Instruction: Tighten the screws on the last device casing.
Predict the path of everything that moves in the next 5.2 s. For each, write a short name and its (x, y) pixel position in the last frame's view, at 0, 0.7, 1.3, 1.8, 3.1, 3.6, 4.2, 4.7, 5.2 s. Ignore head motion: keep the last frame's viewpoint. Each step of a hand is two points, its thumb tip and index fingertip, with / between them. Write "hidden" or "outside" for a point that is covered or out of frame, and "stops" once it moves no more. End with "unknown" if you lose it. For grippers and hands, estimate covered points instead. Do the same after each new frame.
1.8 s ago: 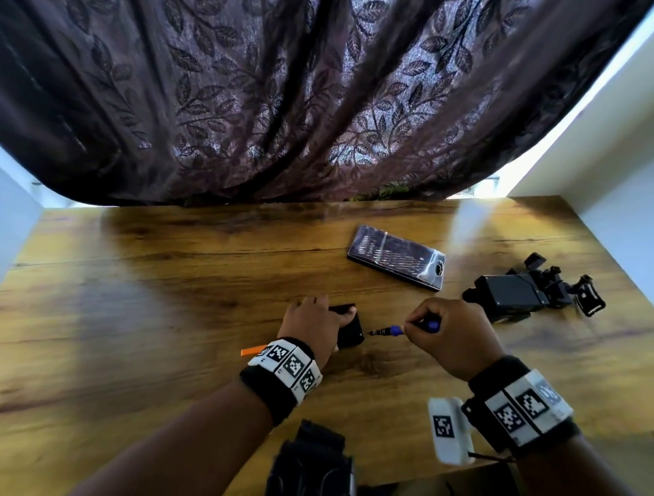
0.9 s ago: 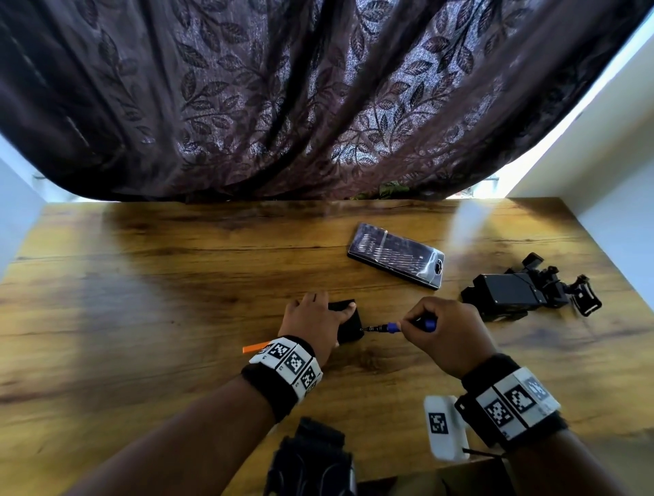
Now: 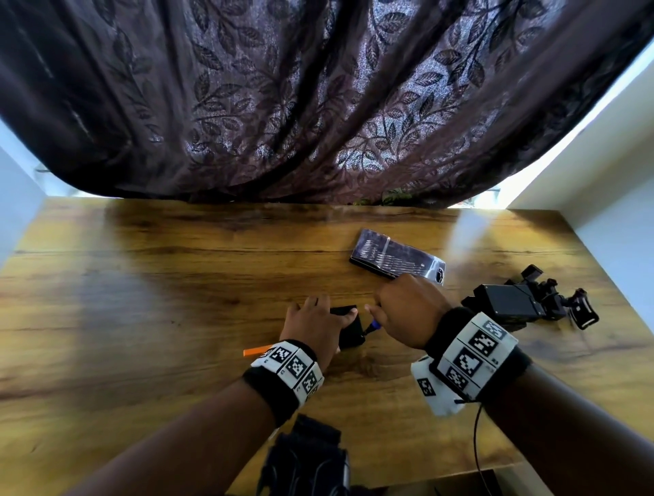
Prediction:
blue and black precision screwdriver: (376, 324) (376, 323) (374, 321) (374, 325) (373, 325) (380, 322) (381, 323) (391, 319) (415, 303)
left hand: (338, 341)/(357, 303) (339, 340)/(357, 302) (338, 339)/(356, 301) (337, 339)/(356, 301) (338, 341)/(356, 302) (338, 340)/(356, 301) (338, 339)/(356, 303) (337, 340)/(360, 311) (366, 330)/(353, 310)
right hand: (369, 309)/(387, 315) (365, 310)/(384, 314) (361, 307)/(371, 301) (372, 320)/(382, 321) (363, 308)/(390, 317) (379, 322)/(377, 315) (368, 303)/(404, 314) (374, 324)/(384, 315) (406, 301)/(413, 301)

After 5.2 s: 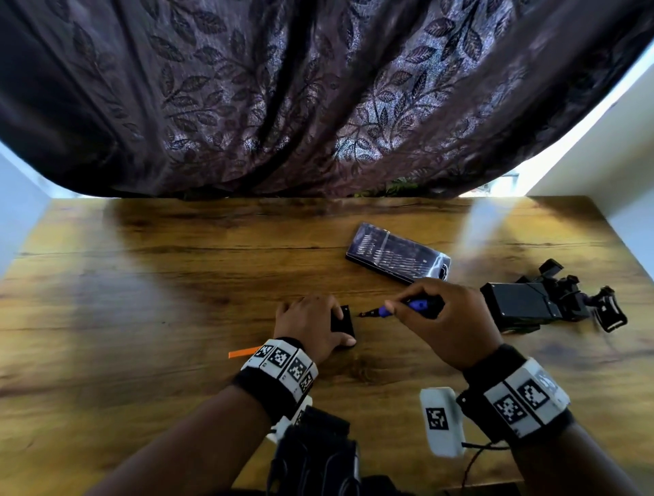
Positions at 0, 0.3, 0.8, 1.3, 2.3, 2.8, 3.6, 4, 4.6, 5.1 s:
blue and black precision screwdriver: (401, 308) (416, 317) (415, 330) (366, 328) (329, 321) stops
black device casing with orange tab: (337, 324) (339, 322) (333, 331) (319, 331) stops
left hand: (356, 333)/(342, 312) (361, 334)/(345, 304) (344, 298)/(338, 305) (306, 352)/(302, 305) (301, 326)/(302, 306) (300, 345)/(302, 306) stops
right hand: (391, 306)/(399, 306) (413, 310)/(420, 314) (412, 329)/(417, 326) (363, 333)/(365, 328) (331, 326)/(332, 315) stops

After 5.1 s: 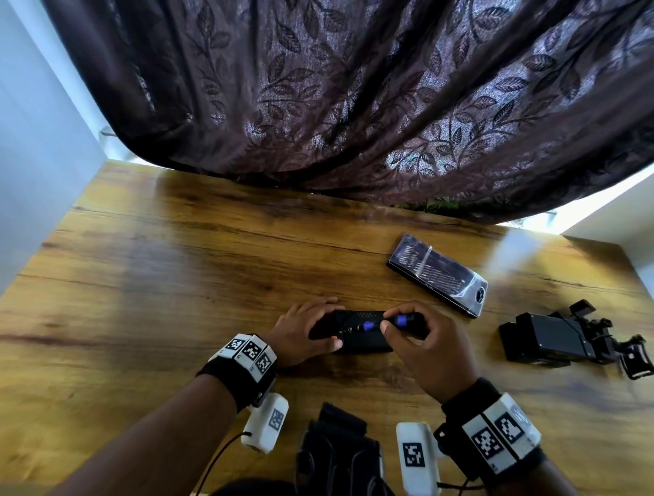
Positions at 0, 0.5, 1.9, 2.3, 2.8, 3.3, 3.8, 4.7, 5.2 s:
blue and black precision screwdriver: (384, 323) (384, 322) (379, 323) (375, 325) (396, 328) (396, 327) (393, 325) (358, 306) (362, 311)
left hand: (341, 343)/(343, 306) (341, 342)/(345, 306) (340, 343)/(344, 306) (341, 351)/(344, 303) (341, 352)/(344, 304) (341, 353)/(345, 304) (341, 352)/(345, 304) (362, 326)/(367, 304) (363, 340)/(365, 304)
right hand: (385, 327)/(388, 320) (385, 325)/(387, 318) (377, 324)/(381, 321) (369, 326)/(376, 323) (373, 329)/(372, 324) (368, 334)/(372, 330) (363, 336)/(367, 331) (340, 333)/(346, 331) (369, 330)/(365, 293)

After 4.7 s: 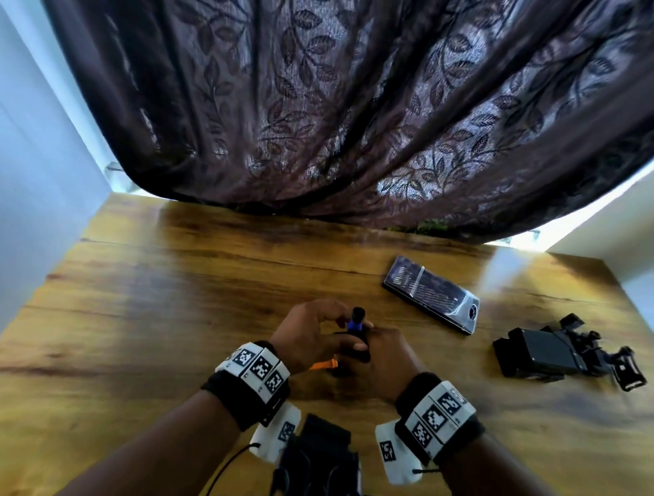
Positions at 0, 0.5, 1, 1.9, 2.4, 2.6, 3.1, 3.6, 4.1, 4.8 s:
blue and black precision screwdriver: (356, 326) (360, 331) (363, 352) (351, 356) (350, 355) (353, 357) (364, 347) (358, 351) (367, 336) (381, 334)
black device casing with orange tab: (348, 357) (348, 357) (353, 361) (348, 361) (347, 362) (347, 359) (346, 358) (346, 359) (355, 357) (365, 351)
left hand: (361, 345)/(365, 323) (362, 360)/(362, 324) (339, 377)/(350, 326) (339, 378)/(347, 330) (338, 376)/(350, 328) (339, 376)/(352, 326) (338, 376)/(355, 324) (340, 376)/(353, 330) (338, 374)/(351, 326) (343, 369)/(345, 364)
right hand: (340, 354)/(345, 352) (368, 349)/(362, 313) (355, 334)/(369, 336) (353, 361)/(335, 333) (350, 359)/(342, 341) (348, 354)/(349, 346) (342, 341)/(359, 344) (344, 351)/(347, 341) (361, 341)/(359, 334) (390, 342)/(383, 333)

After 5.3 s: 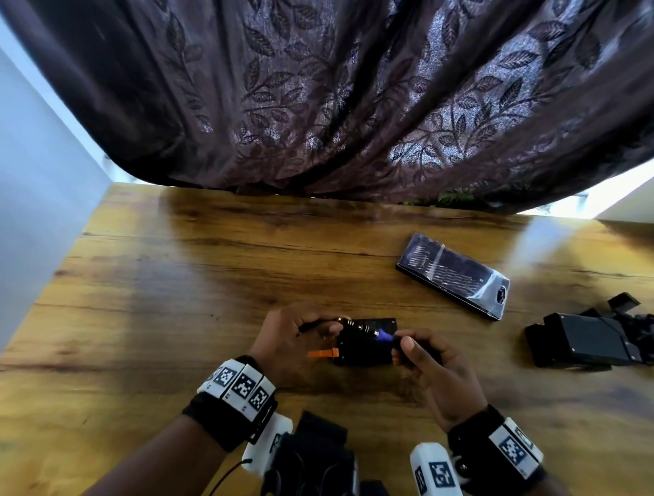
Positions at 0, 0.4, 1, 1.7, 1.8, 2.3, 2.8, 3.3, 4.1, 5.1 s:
blue and black precision screwdriver: (389, 339) (386, 341) (386, 348) (387, 352) (391, 353) (397, 366) (406, 358) (397, 354) (392, 350) (338, 334)
left hand: (335, 326)/(342, 318) (330, 330)/(342, 318) (325, 337)/(338, 329) (348, 353)/(356, 345) (350, 354)/(357, 346) (356, 367)/(360, 359) (338, 361)/(336, 309) (341, 363)/(342, 308) stops
right hand: (411, 352)/(399, 337) (404, 350)/(395, 336) (391, 357)/(383, 339) (369, 348)/(398, 367) (371, 349)/(399, 368) (380, 362)/(398, 380) (408, 368)/(410, 356) (400, 360)/(399, 352) (394, 354)/(394, 349) (326, 320)/(343, 321)

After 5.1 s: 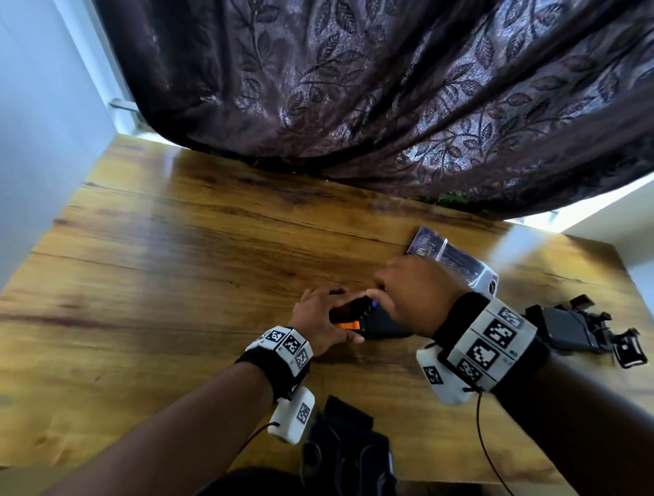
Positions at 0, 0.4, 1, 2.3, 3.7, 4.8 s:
blue and black precision screwdriver: (375, 304) (382, 310) (381, 310) (396, 296) (455, 308) (432, 302)
black device casing with orange tab: (372, 320) (372, 321) (376, 322) (373, 321) (382, 317) (394, 321)
left hand: (360, 338)/(360, 288) (361, 337)/(361, 288) (360, 337)/(362, 287) (361, 337)/(362, 289) (373, 320)/(360, 295) (374, 351)/(353, 296)
right hand: (366, 290)/(379, 292) (385, 308)/(379, 304) (381, 298)/(390, 298) (376, 298)/(382, 296) (425, 315)/(433, 302) (413, 342)/(422, 312)

